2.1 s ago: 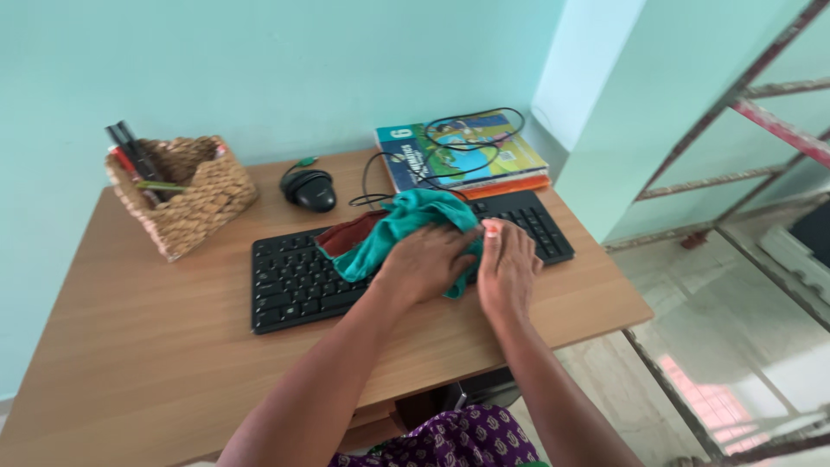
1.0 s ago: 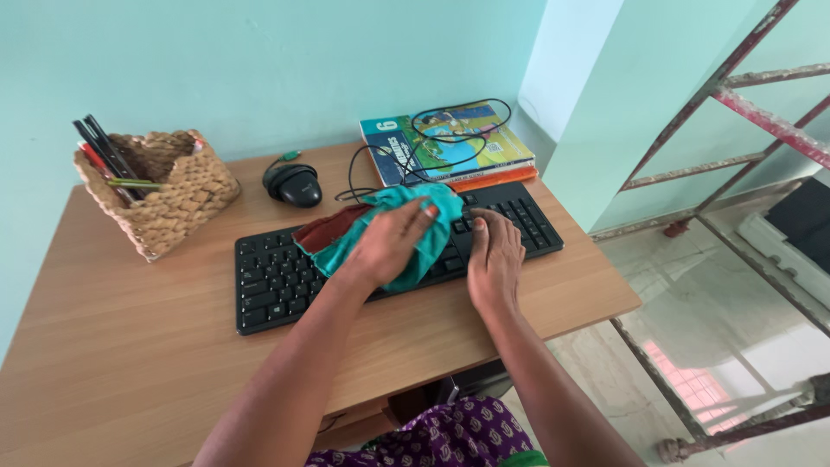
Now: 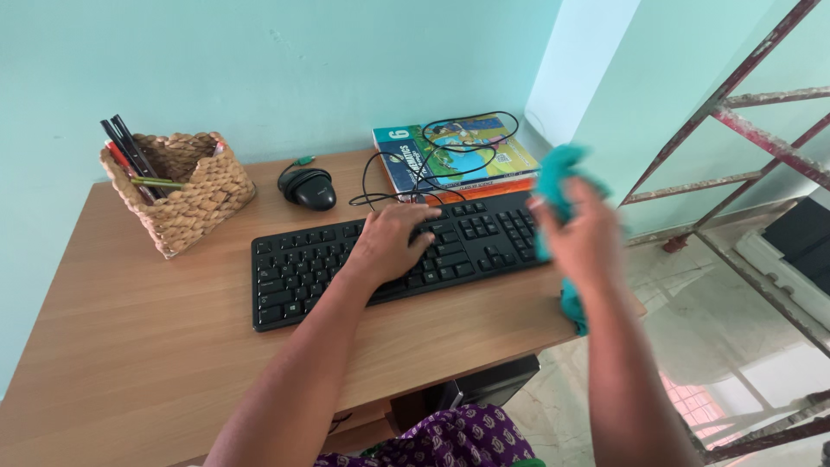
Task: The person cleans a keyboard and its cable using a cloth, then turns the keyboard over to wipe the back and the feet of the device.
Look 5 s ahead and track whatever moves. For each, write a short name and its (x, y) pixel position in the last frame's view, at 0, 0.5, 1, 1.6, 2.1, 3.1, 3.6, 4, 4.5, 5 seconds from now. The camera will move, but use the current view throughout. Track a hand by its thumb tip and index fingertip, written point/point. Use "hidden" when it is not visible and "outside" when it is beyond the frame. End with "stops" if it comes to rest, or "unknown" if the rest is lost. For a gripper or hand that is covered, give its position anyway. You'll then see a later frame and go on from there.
teal and maroon cloth: (560, 214) (524, 241) (567, 248) (542, 226) (558, 222) (543, 226) (546, 216) (557, 248) (549, 219) (554, 259)
left hand: (429, 237)/(435, 209) (450, 278)/(434, 221) (450, 282)/(434, 221) (450, 281)/(436, 221) (451, 282)/(437, 222) (448, 279)/(434, 220) (447, 296)/(438, 220) stops
right hand: (534, 201)/(559, 186) (473, 247)/(470, 220) (511, 229)/(525, 209) (498, 223)/(502, 204) (502, 195)/(509, 184) (491, 195)/(492, 201) (509, 201)/(512, 192) (524, 249)/(524, 233) (497, 206)/(505, 185) (517, 275)/(517, 248)

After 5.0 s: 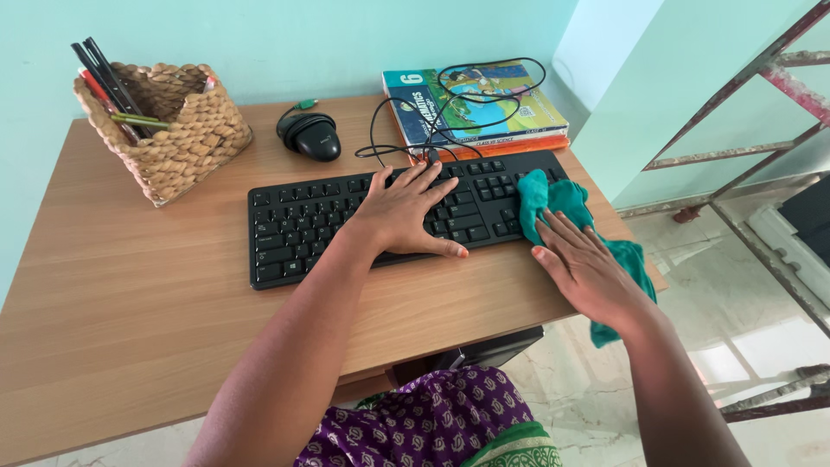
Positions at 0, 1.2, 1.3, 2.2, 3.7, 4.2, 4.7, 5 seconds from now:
teal and maroon cloth: (580, 233) (593, 241) (597, 244) (618, 250) (581, 230) (563, 193) (550, 195) (561, 195)
left hand: (461, 265)/(454, 182) (462, 264)/(454, 181) (462, 264)/(454, 180) (461, 264)/(453, 180) (461, 264)/(454, 179) (460, 263)/(453, 178) (426, 184)/(412, 161) (396, 175)/(391, 162)
right hand: (538, 249)/(540, 219) (561, 234)/(569, 208) (562, 220)/(575, 198) (596, 220)/(593, 217) (525, 210)/(525, 194) (494, 158)/(498, 155) (505, 153)/(497, 171) (513, 149)/(512, 171)

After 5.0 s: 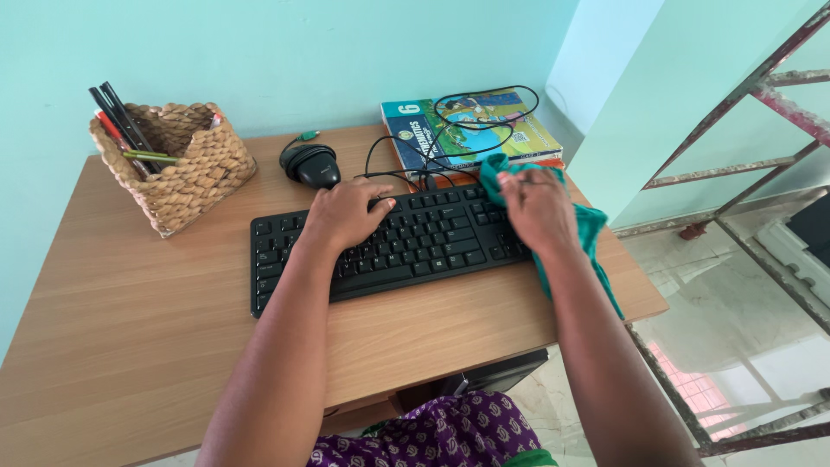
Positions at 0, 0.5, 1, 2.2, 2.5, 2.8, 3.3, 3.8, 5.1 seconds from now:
teal and maroon cloth: (555, 218) (529, 215) (533, 234) (558, 236) (564, 236) (560, 234) (546, 235) (545, 236) (514, 232)
right hand: (507, 175)/(507, 196) (474, 196)/(482, 199) (503, 255)/(494, 254) (529, 231)/(522, 240) (533, 227)/(533, 236) (520, 236)/(521, 241) (488, 255)/(489, 231) (480, 274)/(488, 242) (440, 201)/(455, 196)

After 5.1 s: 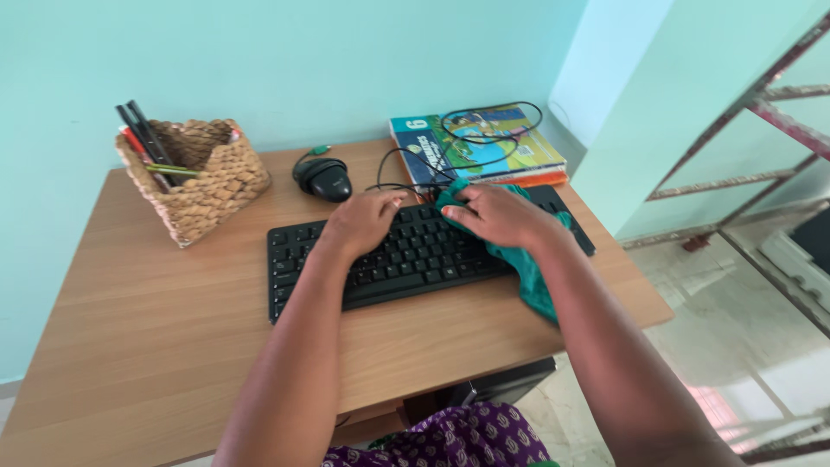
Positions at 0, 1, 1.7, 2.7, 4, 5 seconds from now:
teal and maroon cloth: (519, 240) (499, 225) (484, 239) (425, 248) (439, 242) (446, 239)
left hand: (397, 202)/(404, 194) (389, 205)/(394, 201) (393, 182)/(397, 172) (343, 222)/(344, 200) (359, 229)/(373, 192) (352, 215)/(375, 195)
right hand: (446, 210)/(461, 206) (415, 220)/(415, 212) (413, 221)/(398, 187) (408, 237)/(402, 222) (378, 249)/(377, 238) (395, 221)/(393, 214)

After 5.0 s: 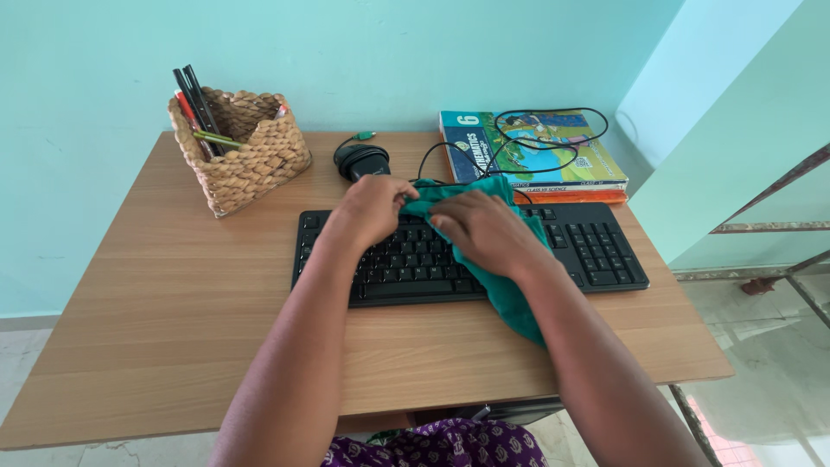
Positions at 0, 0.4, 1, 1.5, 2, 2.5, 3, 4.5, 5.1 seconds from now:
teal and maroon cloth: (486, 246) (480, 243) (447, 248) (406, 244) (396, 243) (379, 245) (384, 247) (294, 251) (274, 238)
left hand: (392, 208)/(418, 190) (396, 197)/(403, 200) (349, 209)/(361, 202) (316, 236)/(323, 224) (327, 217)/(312, 206) (301, 265)/(293, 254) (338, 272)/(343, 232) (339, 236)/(355, 202) (342, 235)/(345, 219)
right hand: (436, 221)/(435, 212) (412, 233)/(403, 213) (476, 175)/(473, 193) (470, 180)/(463, 201) (466, 185)/(462, 205) stops

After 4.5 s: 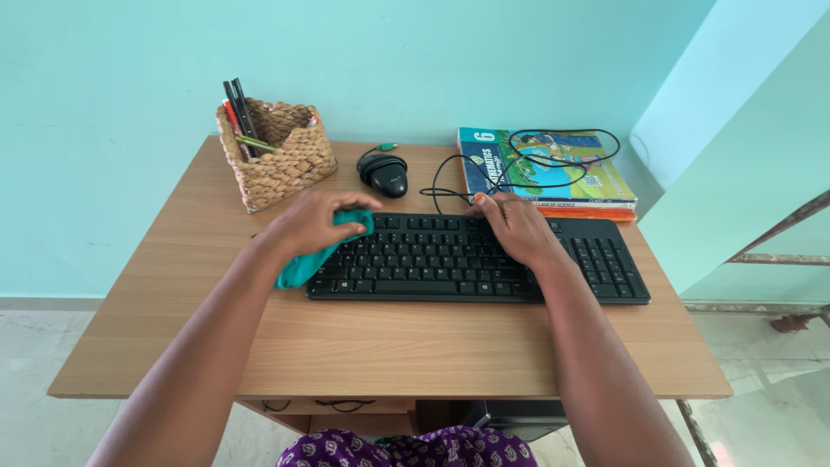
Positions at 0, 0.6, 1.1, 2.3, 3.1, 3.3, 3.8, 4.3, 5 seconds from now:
teal and maroon cloth: (320, 246) (304, 233) (323, 225) (294, 257) (296, 253) (298, 251) (369, 245) (552, 209) (577, 203)
left hand: (362, 236)/(378, 206) (364, 235)/(367, 220) (394, 233)/(400, 226) (343, 250)/(347, 238) (324, 213)/(326, 202) (350, 218)/(355, 210) (385, 206)/(392, 192) (387, 326)/(416, 231) (390, 296)/(402, 235)
right hand: (480, 194)/(474, 215) (479, 195)/(476, 214) (480, 193)/(474, 215) (480, 194)/(471, 215) (480, 195)/(474, 215) (481, 195)/(473, 215) (446, 222)/(447, 179) (581, 167)/(598, 143) (622, 156)/(617, 139)

